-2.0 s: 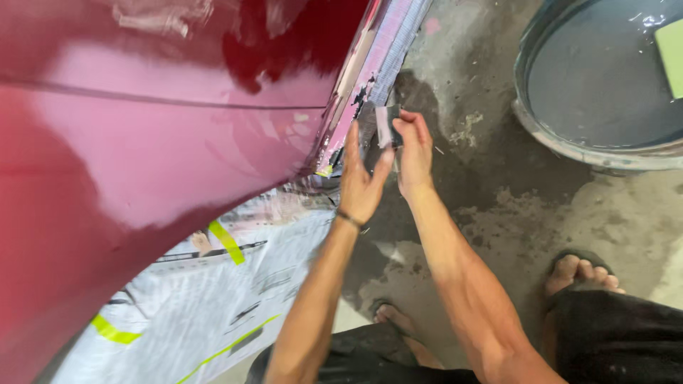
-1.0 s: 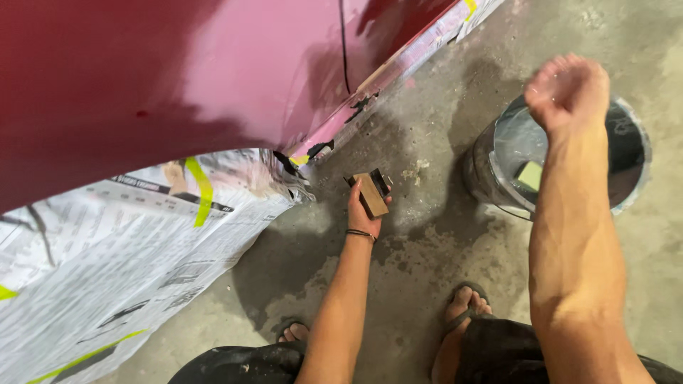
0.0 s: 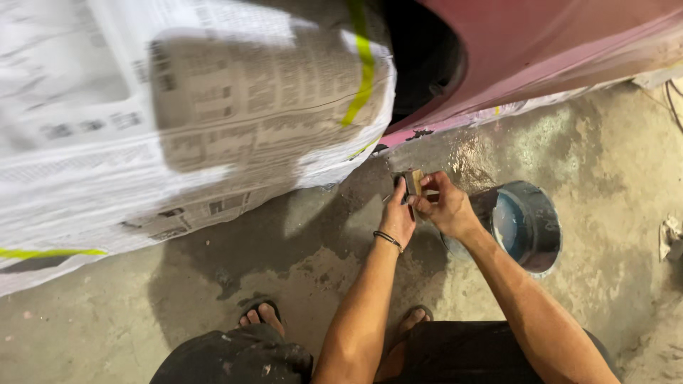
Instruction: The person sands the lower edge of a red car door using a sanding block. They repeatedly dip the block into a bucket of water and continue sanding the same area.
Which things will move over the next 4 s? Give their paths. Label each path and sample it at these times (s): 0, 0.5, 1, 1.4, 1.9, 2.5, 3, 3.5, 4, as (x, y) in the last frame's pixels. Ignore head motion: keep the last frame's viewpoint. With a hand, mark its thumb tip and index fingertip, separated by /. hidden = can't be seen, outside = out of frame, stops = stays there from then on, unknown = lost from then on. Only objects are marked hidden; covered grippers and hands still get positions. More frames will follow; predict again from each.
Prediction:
sanding block wrapped in sandpaper: (412, 186) (441, 191) (498, 195) (476, 207) (473, 184) (487, 189) (479, 201) (523, 217) (488, 224)
left hand: (399, 180)/(420, 180) (421, 175)/(420, 167) (450, 204)/(465, 174) (446, 171)/(468, 196) (454, 170)/(464, 158) (467, 174)/(487, 165) (473, 189)/(479, 173) (477, 205)/(476, 189) (406, 183)/(405, 164)
right hand: (412, 203)/(424, 186) (464, 188)/(464, 183) (499, 195)/(498, 188) (473, 210)/(485, 195) (486, 200)/(497, 185) (476, 196)/(502, 180) (474, 212)/(489, 197) (525, 208)/(520, 210) (489, 220)/(495, 219)

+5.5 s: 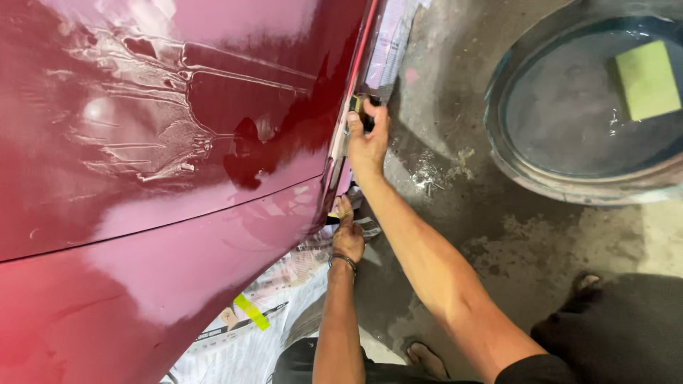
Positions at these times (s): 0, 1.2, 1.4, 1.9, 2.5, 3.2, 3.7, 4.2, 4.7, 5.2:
sanding block wrapped in sandpaper: (362, 112) (356, 131) (343, 169) (352, 130) (364, 86) (358, 116) (362, 103) (350, 158) (350, 167) (356, 123)
right hand: (344, 128)/(356, 119) (340, 133)/(355, 124) (332, 154)/(347, 145) (341, 133)/(355, 124) (349, 107)/(362, 95) (343, 134)/(357, 120) (346, 127)/(360, 113) (342, 155)/(350, 140) (347, 161)/(350, 148) (346, 137)/(358, 127)

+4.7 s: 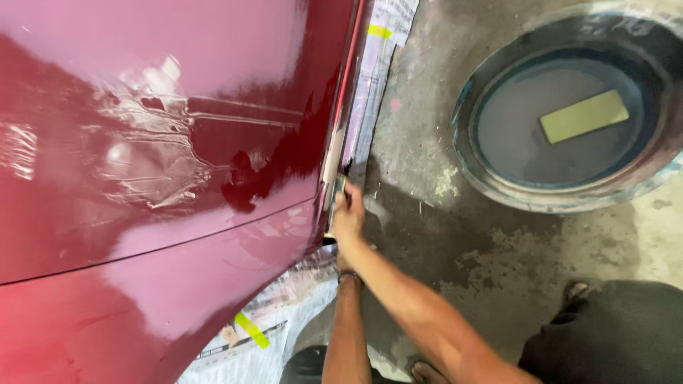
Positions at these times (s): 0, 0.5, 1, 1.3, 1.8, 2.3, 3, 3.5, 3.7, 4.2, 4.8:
sanding block wrapped in sandpaper: (343, 189) (347, 149) (349, 139) (347, 148) (346, 135) (340, 169) (343, 164) (333, 215) (348, 135) (353, 121) (335, 207)
right hand: (339, 184)/(343, 172) (338, 162)/(348, 152) (336, 157)/(348, 148) (335, 163)/(347, 157) (334, 151)/(349, 145) (330, 163)/(344, 149) (333, 162)/(344, 151) (326, 190)/(338, 177) (337, 146)/(351, 134) (337, 140)/(350, 132) (327, 190)/(340, 177)

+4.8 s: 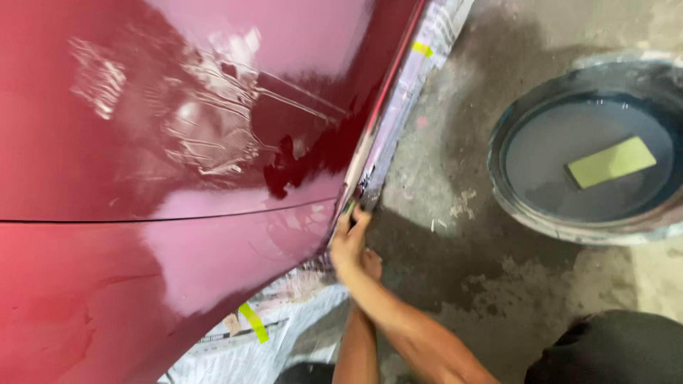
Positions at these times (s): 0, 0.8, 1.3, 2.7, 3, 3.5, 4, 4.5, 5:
sanding block wrapped in sandpaper: (352, 213) (371, 178) (357, 199) (382, 141) (372, 157) (372, 161) (381, 142) (362, 177) (367, 169)
right hand: (348, 196)/(361, 184) (365, 177)/(369, 167) (355, 184)/(369, 173) (369, 150)/(380, 143) (364, 148)/(379, 138) (361, 161)/(373, 153) (365, 156)/(379, 150) (359, 164)/(371, 158) (357, 164)/(370, 158)

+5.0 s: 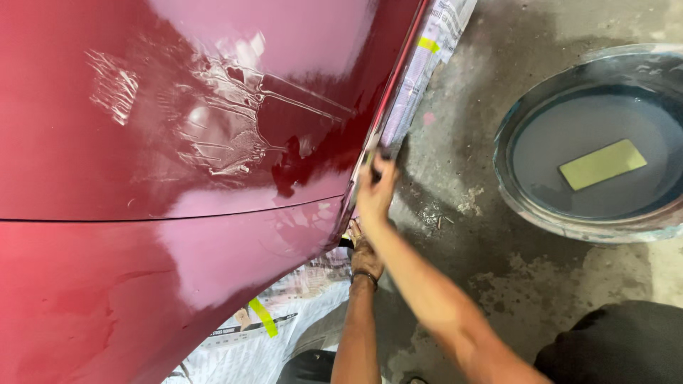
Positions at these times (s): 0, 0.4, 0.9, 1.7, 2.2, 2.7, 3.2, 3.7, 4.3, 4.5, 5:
sanding block wrapped in sandpaper: (374, 165) (362, 198) (370, 184) (360, 212) (359, 204) (364, 193) (366, 190) (357, 204) (374, 164) (373, 169) (362, 198)
right hand: (363, 160)/(376, 155) (358, 179)/(372, 171) (365, 176)/(376, 167) (361, 193)/(365, 188) (351, 189)/(366, 185) (355, 189)/(368, 182) (356, 182)/(372, 172) (352, 184)/(367, 176) (364, 163)/(376, 158) (362, 163)/(373, 155) (355, 183)/(368, 172)

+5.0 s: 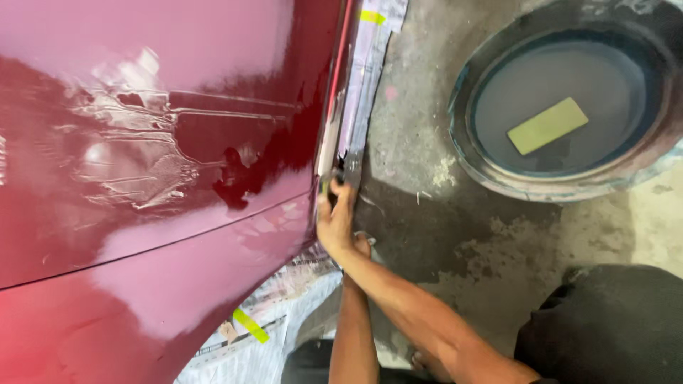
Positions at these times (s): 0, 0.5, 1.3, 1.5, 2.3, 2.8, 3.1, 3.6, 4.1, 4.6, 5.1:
sanding block wrapped in sandpaper: (330, 189) (381, 116) (387, 162) (389, 172) (413, 157) (404, 166) (392, 185) (363, 221) (394, 245) (432, 210) (407, 176)
left hand: (360, 235)/(336, 207) (354, 232)/(335, 211) (493, 90)/(474, 120) (333, 162)/(340, 183) (330, 160)/(340, 126) (320, 226)/(326, 190) (331, 261)/(323, 224) (362, 227)/(342, 218) (369, 232)/(382, 216) (395, 210)/(414, 191) (393, 191)/(409, 167)
right hand: (320, 176)/(331, 161) (383, 124)/(386, 114) (406, 160)/(401, 155) (404, 158)/(397, 155) (425, 145)/(411, 139) (418, 157)/(414, 152) (409, 171)/(401, 168) (367, 212)/(359, 211) (378, 255)/(372, 247) (404, 176)/(436, 157) (421, 195)/(419, 157)

